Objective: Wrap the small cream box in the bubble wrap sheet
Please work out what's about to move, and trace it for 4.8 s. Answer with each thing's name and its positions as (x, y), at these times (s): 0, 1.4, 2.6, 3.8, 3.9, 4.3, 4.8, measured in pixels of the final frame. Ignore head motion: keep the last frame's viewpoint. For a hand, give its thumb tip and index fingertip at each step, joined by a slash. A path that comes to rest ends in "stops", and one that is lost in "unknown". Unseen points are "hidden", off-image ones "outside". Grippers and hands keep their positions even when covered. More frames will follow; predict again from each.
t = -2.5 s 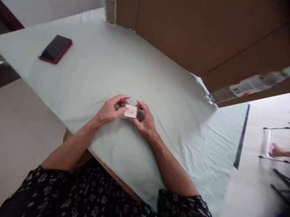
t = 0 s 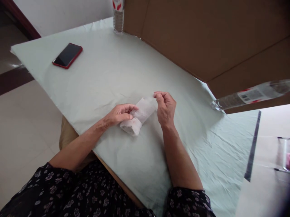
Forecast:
small cream box with red logo: (131, 126) (131, 120) (175, 120) stops
bubble wrap sheet: (140, 115) (136, 109) (133, 114) stops
left hand: (133, 118)/(138, 111) (129, 110)/(127, 104) (126, 110)/(127, 114) (133, 128)/(136, 104) (133, 129)/(136, 104) (133, 132)/(137, 105) (131, 118)/(129, 100)
right hand: (159, 92)/(155, 96) (144, 101)/(140, 102) (142, 145)/(137, 142) (150, 126)/(154, 111) (136, 134)/(139, 116) (135, 141)/(138, 118) (138, 137)/(140, 119)

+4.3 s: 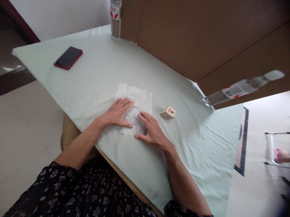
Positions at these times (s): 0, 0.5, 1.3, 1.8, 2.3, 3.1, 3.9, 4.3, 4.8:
small cream box with red logo: (169, 113) (169, 113) (168, 114) (149, 110) (133, 110) stops
bubble wrap sheet: (133, 109) (133, 109) (133, 109) (133, 109) (133, 109) (133, 109) (134, 102) stops
left hand: (132, 127)/(135, 102) (129, 115)/(128, 98) (121, 103)/(122, 96) (122, 107)/(124, 97) (121, 108)/(124, 98) (120, 133)/(128, 123) (127, 109)/(127, 109) (130, 107)/(128, 109) (130, 107)/(129, 110)
right hand: (134, 136)/(136, 115) (137, 132)/(138, 116) (163, 118)/(175, 107) (149, 115)/(154, 104) (133, 117)/(134, 104) (138, 114)/(141, 102) (139, 118)/(144, 98) (139, 109)/(139, 110) (138, 108)/(139, 110)

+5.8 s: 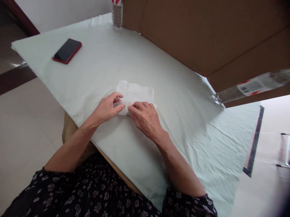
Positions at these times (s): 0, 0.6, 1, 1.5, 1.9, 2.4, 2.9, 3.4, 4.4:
small cream box with red logo: (130, 110) (129, 109) (128, 110) (132, 110) (135, 109) (139, 110) (138, 111) (137, 111) (137, 109)
bubble wrap sheet: (135, 98) (134, 98) (136, 97) (140, 97) (141, 100) (141, 101) (139, 98) (136, 98) (136, 100)
left hand: (124, 105)/(124, 99) (118, 106)/(112, 98) (123, 103)/(122, 103) (130, 107)/(133, 105) (134, 107)/(134, 108) (134, 109)/(136, 110) (135, 109)/(136, 110) (135, 108)/(137, 98) (134, 108)/(139, 106)
right hand: (133, 112)/(130, 111) (132, 111)/(128, 109) (131, 111)/(127, 109) (137, 113)/(132, 109) (154, 110)/(153, 107) (144, 106)/(155, 98) (139, 103)/(148, 93) (139, 110)/(138, 97) (143, 100)/(138, 99)

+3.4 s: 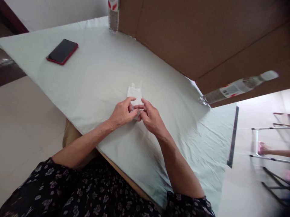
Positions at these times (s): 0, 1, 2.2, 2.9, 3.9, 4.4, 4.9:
bubble wrap sheet: (135, 100) (135, 101) (138, 113) (135, 110) (135, 111) (136, 109) (135, 112)
left hand: (135, 110)/(136, 100) (134, 110)/(138, 107) (135, 112)/(134, 108) (132, 115)/(135, 106) (134, 116)/(135, 97) (135, 114)/(134, 97) (134, 113)/(133, 98)
right hand: (140, 111)/(137, 99) (142, 102)/(137, 101) (140, 112)/(134, 110) (138, 108)/(135, 109) (138, 111)/(134, 106) (143, 106)/(140, 97) (136, 115)/(138, 102)

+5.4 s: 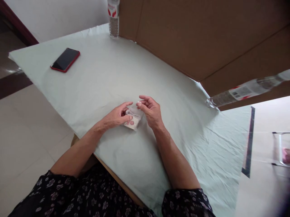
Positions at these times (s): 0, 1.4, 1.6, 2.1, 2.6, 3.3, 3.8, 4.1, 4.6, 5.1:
small cream box with red logo: (132, 121) (132, 118) (132, 118) (132, 118) (132, 118) (132, 116) (130, 115) (133, 115) (137, 119) (135, 127)
left hand: (133, 117)/(133, 103) (124, 104)/(127, 100) (123, 105)/(126, 101) (123, 106)/(125, 100) (125, 122)/(132, 101) (126, 123)/(134, 101) (126, 122)/(134, 101) (127, 122)/(135, 99) (133, 122)/(135, 99) (133, 114)/(129, 111)
right hand: (137, 102)/(139, 97) (155, 113)/(155, 110) (153, 108)/(153, 104) (149, 105)/(149, 101) (147, 105)/(147, 102) (138, 116)/(135, 115) (137, 113)/(137, 118) (139, 107)/(137, 109) (142, 95)/(141, 100) (148, 82)/(147, 89)

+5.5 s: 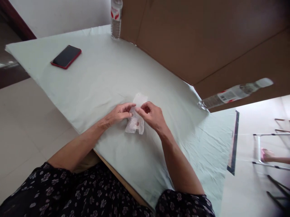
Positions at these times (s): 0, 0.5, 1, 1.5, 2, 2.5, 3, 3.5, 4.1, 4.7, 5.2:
small cream box with red logo: (135, 124) (135, 121) (135, 120) (135, 115) (136, 114) (134, 114) (170, 120) (170, 120) (169, 118) (135, 114) (136, 115)
bubble wrap sheet: (137, 115) (141, 111) (138, 111) (136, 107) (137, 105) (135, 113) (134, 116) (134, 113) stops
left hand: (132, 115)/(138, 106) (130, 110)/(134, 102) (129, 110)/(126, 109) (117, 97)/(115, 94) (127, 115)/(126, 100) (129, 123)/(131, 111) (128, 134)/(130, 115) (122, 129)/(129, 117) (123, 124)/(125, 116) (121, 124)/(125, 115) (119, 137)/(127, 123)
right hand: (135, 108)/(142, 111) (149, 106)/(148, 110) (148, 104)/(146, 108) (160, 102)/(160, 101) (144, 119)/(142, 113) (135, 120)/(137, 106) (170, 123)/(176, 114) (152, 121)/(152, 110) (164, 121)/(169, 113) (134, 119)/(131, 107) (140, 136)/(140, 118)

